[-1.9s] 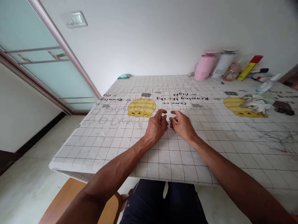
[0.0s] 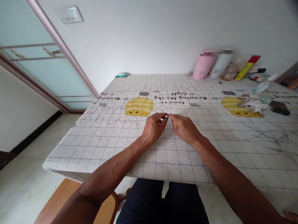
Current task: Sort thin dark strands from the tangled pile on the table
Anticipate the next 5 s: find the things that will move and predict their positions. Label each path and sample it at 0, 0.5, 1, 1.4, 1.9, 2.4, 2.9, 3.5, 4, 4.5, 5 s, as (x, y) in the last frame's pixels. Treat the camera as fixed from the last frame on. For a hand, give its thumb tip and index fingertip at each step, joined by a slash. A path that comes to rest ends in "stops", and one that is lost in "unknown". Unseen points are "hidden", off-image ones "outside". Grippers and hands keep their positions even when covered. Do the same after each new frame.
thin dark strand: (168, 116) (168, 117) (166, 116) (166, 116) (170, 120) (172, 124) (175, 128) (166, 118) (169, 117) (170, 112) (178, 118)
left hand: (167, 119)/(169, 116) (168, 118)/(170, 119) (166, 114)/(166, 117) (166, 113)/(165, 117) (172, 121)/(169, 125) (174, 124)/(171, 127) (175, 124)/(171, 128) (166, 112)/(164, 117) (167, 112)/(164, 117) (159, 106)/(158, 109) (158, 105)/(157, 106)
right hand: (173, 121)/(166, 120) (173, 121)/(168, 122) (168, 117)/(166, 119) (168, 115)/(167, 118) (170, 115)/(169, 113) (176, 113)/(176, 116) (183, 105)/(180, 111) (166, 117)/(169, 125) (171, 114)/(174, 121) (181, 112)/(183, 117) (181, 117)/(183, 121)

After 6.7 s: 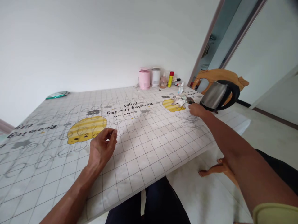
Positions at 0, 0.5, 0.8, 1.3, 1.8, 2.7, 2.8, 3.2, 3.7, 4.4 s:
thin dark strand: hidden (188, 106) (175, 101) (122, 135) (116, 132) (115, 133) (114, 133) (115, 132) (116, 129) (116, 129)
left hand: (118, 132)/(116, 136) (120, 132)/(117, 136) (120, 131)/(120, 135) (124, 136)/(124, 138) (108, 126)/(111, 126) (113, 129)/(111, 124) (111, 128)/(109, 123) (111, 130)/(110, 124) (112, 131)/(112, 124) (114, 133)/(116, 127)

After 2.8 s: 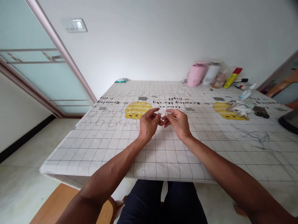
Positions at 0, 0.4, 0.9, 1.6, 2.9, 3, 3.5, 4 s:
left hand: (162, 114)/(160, 109) (160, 116)/(159, 110) (160, 117)/(160, 111) (160, 119)/(163, 115) (160, 111)/(158, 107) (161, 111)/(158, 106) (163, 111)/(162, 110) (163, 112)/(164, 115)
right hand: (164, 112)/(165, 111) (162, 113)/(160, 111) (166, 115)/(163, 109) (168, 119)/(161, 117) (167, 111)/(167, 116) (168, 110)/(166, 116) (167, 115)/(169, 122) (166, 117)/(163, 115)

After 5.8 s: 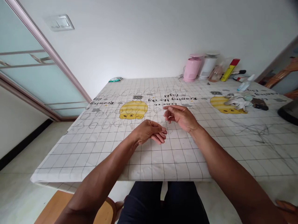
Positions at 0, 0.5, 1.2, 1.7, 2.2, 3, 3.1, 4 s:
thin dark strand: (166, 125) (161, 119) (157, 118) (164, 113) (188, 118) (183, 119) (187, 120) hidden
left hand: (169, 129)/(166, 133) (160, 116)/(160, 121) (157, 115)/(157, 120) (159, 110)/(159, 117) (163, 117)/(161, 126) (160, 117)/(158, 125) (160, 117)/(158, 125) (162, 119)/(159, 125)
right hand: (169, 107)/(164, 108) (161, 118)/(162, 121) (160, 117)/(156, 116) (168, 114)/(168, 116) (190, 119)/(191, 119) (185, 119)/(185, 121) (187, 121)/(188, 123) unknown

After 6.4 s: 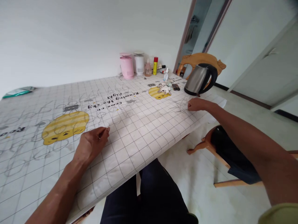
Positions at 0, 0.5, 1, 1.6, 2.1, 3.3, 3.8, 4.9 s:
thin dark strand: (187, 108) (182, 101) (175, 91) (104, 128) (100, 128) (97, 121) (101, 125) (106, 124)

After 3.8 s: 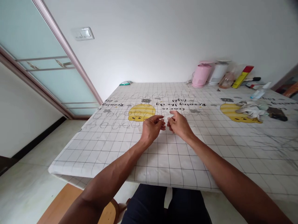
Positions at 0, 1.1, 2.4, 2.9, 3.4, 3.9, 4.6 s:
left hand: (165, 119)/(164, 117) (164, 123)/(166, 119) (165, 120)/(166, 119) (166, 124)/(168, 122) (166, 124)/(166, 117) (165, 124)/(166, 117) (162, 125)/(164, 128)
right hand: (166, 118)/(168, 112) (173, 123)/(169, 119) (172, 122)/(166, 120) (173, 124)/(168, 125) (172, 120)/(168, 117) (173, 123)/(166, 121) (169, 125)/(163, 122)

